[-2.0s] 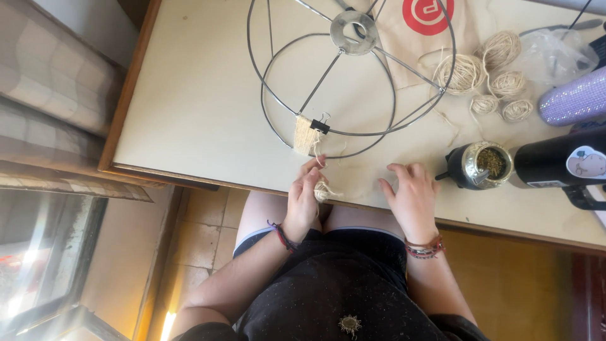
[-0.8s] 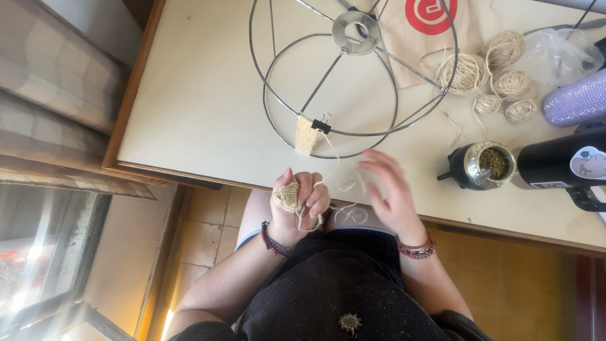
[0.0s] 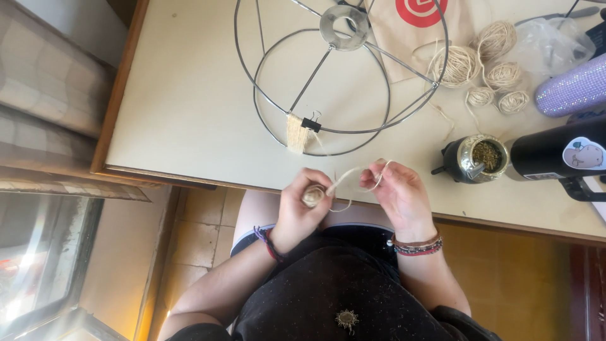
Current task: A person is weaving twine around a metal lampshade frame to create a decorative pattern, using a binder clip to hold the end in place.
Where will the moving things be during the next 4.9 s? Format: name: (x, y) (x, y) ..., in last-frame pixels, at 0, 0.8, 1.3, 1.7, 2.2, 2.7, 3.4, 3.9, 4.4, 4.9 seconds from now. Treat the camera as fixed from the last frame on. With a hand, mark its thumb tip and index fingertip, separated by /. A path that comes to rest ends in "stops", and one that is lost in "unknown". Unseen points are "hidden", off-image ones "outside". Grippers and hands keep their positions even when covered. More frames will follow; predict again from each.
small cream twine bundle: (313, 195) (319, 194) (318, 197) (322, 194) (317, 203) (330, 189) (335, 194) (343, 189) (347, 199) (409, 168)
long loose twine strand: (350, 173) (348, 177) (343, 176) (339, 178) (323, 173) (332, 158) (320, 165) (320, 167) (322, 173) (319, 205)
left hand: (332, 195)/(328, 188) (346, 187)/(347, 186) (345, 188)/(345, 187) (351, 187)/(350, 179) (326, 173)/(328, 171) (316, 164)/(339, 154) (352, 202)/(354, 177) (348, 203)/(338, 185) (350, 208)/(352, 195) (303, 201)/(294, 209)
right hand: (383, 169)/(375, 167) (363, 177)/(361, 169) (358, 182)/(356, 181) (349, 190)/(348, 191) (375, 182)/(371, 180) (391, 215)/(399, 201) (383, 178)/(382, 180) (380, 182)/(376, 178) (363, 198)/(357, 197) (425, 172)/(429, 171)

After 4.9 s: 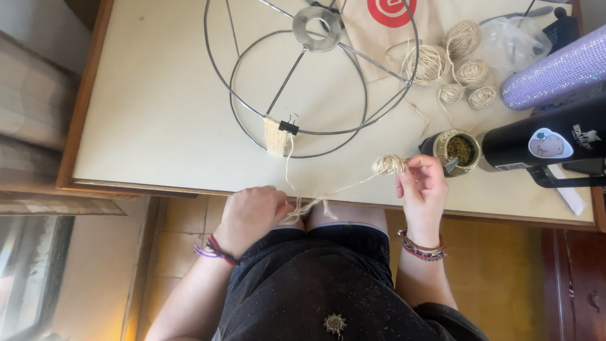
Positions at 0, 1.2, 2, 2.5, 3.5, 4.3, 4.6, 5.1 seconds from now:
metal wire lampshade frame: (308, 64) (308, 64) (308, 64) (308, 64) (306, 40) (309, 40) stops
black binder clip: (289, 127) (289, 127) (289, 127) (289, 127) (378, 129) (376, 145) stops
small cream twine bundle: (389, 165) (369, 175) (399, 135) (376, 112) stops
long loose twine strand: (303, 207) (294, 174) (295, 212) (294, 166) (297, 145) (299, 157) (298, 155) (298, 164)
left hand: (287, 204)/(278, 212) (340, 214)/(328, 195) (306, 217)/(325, 209) (288, 170)/(291, 147) (292, 150)/(303, 148) (293, 163)/(303, 164) (292, 162)/(302, 163) (299, 155)/(304, 158)
right hand: (404, 168)/(409, 167) (385, 173)/(389, 171) (404, 145)/(403, 149) (318, 153)/(323, 125) (378, 135)/(391, 123) (315, 135)/(316, 130) (315, 147)/(315, 142) (312, 154)/(309, 153)

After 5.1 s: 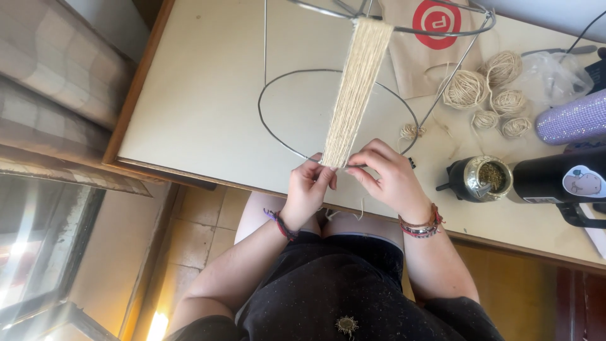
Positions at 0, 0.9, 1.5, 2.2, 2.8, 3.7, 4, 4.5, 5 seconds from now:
metal wire lampshade frame: (365, 57) (379, 74) (364, 76) (357, 81) (362, 79) (364, 72) (361, 71) (365, 55) (364, 59)
long loose twine strand: (332, 172) (322, 211) (325, 205) (384, 114) (373, 146) (351, 168) (351, 166) (387, 171) (404, 125)
left hand: (334, 164)/(338, 167) (343, 139)/(345, 135) (412, 104)/(393, 89) (380, 124)/(373, 124) (378, 123)/(374, 129) (332, 188)/(333, 176) (337, 178)/(338, 178) (341, 163)/(344, 180) (340, 167)/(343, 182)
right hand: (352, 165)/(349, 164) (343, 181)/(341, 174) (331, 199)/(335, 189) (395, 97)/(393, 88) (407, 149)/(415, 135) (402, 120)/(391, 110) (399, 119)/(392, 113) (362, 230)/(361, 236) (434, 105)/(438, 103)

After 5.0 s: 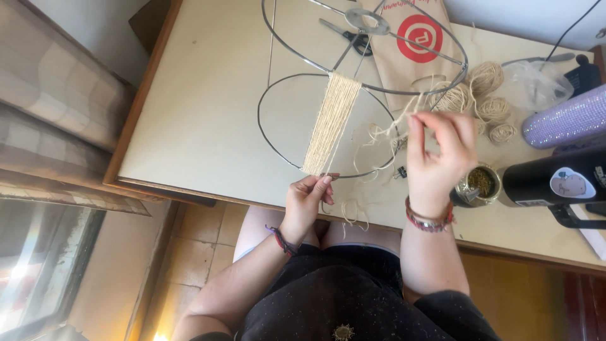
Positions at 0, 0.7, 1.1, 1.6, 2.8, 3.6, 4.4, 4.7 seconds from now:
long loose twine strand: (388, 133) (387, 141) (375, 141) (379, 153) (382, 148) (409, 125) (415, 140) (409, 139)
left hand: (331, 176)/(335, 190) (328, 175)/(335, 184) (327, 177)/(333, 186) (325, 172)/(333, 182) (330, 171)/(335, 182) (328, 175)/(330, 189) (319, 170)/(325, 168) (343, 182)/(340, 177)
right hand: (413, 113)/(417, 111) (365, 210)/(353, 212) (406, 140)/(428, 124) (370, 199)/(374, 211) (376, 199)/(379, 218) (340, 176)/(337, 164) (331, 187)/(331, 187) (340, 187)/(344, 188)

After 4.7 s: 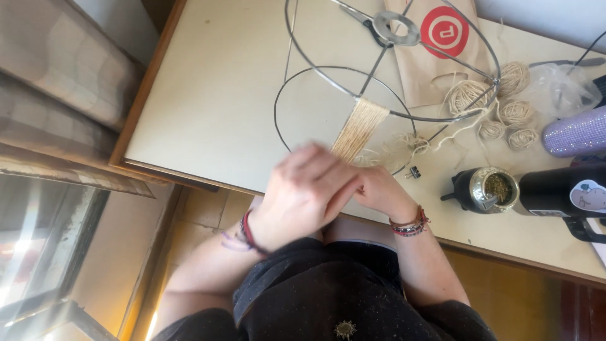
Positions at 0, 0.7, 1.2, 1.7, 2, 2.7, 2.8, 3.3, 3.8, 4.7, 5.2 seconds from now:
metal wire lampshade frame: (371, 74) (362, 79) (366, 90) (372, 90) (372, 87) (375, 83) (372, 83) (374, 79) (368, 69) (371, 60) (378, 74)
long loose twine strand: (436, 140) (430, 138) (406, 116) (396, 111) (393, 139) (368, 161) (366, 160) (389, 173) (398, 144) (440, 120) (455, 124)
left hand: (362, 180)/(358, 175) (371, 127)/(362, 119) (381, 127)/(374, 121) (393, 132)/(383, 134) (394, 132)/(383, 133) (327, 202)/(333, 218) (324, 191)/(329, 194) (348, 183)/(349, 192) (341, 175)/(346, 184) (346, 168)/(352, 175) (349, 182)/(353, 191)
right hand: (350, 183)/(354, 184) (351, 174)/(345, 173) (415, 112)/(413, 98) (404, 126)/(422, 89) (430, 167)/(434, 155) (410, 137)/(406, 124) (403, 137)/(400, 130) (434, 150)/(431, 152) (395, 188)/(392, 175) (398, 194)/(409, 182) (358, 168)/(358, 161)

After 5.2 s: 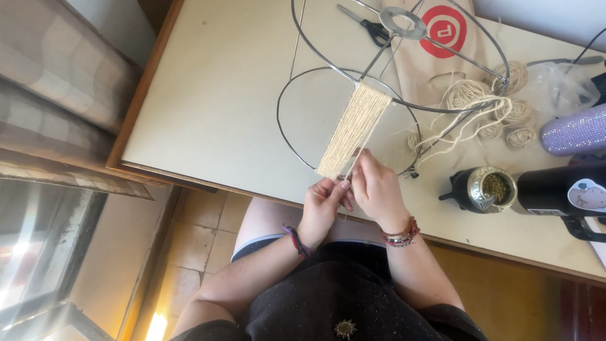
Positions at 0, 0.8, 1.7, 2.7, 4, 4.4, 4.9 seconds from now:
metal wire lampshade frame: (377, 72) (371, 78) (378, 94) (383, 96) (370, 88) (360, 91) (370, 82)
long loose twine strand: (454, 123) (463, 124) (467, 146) (397, 152) (352, 230) (404, 175) (330, 207)
left hand: (348, 181)/(351, 190) (346, 172)/(345, 168) (392, 154)/(385, 149) (400, 152)/(393, 145) (336, 264)/(350, 264) (408, 155)/(423, 166) (286, 243)/(296, 249)
right hand: (357, 168)/(356, 160) (352, 186)/(348, 188) (385, 147)/(382, 133) (414, 165)/(410, 144) (387, 150)/(382, 148) (385, 160)/(389, 163) (393, 145)/(386, 144)

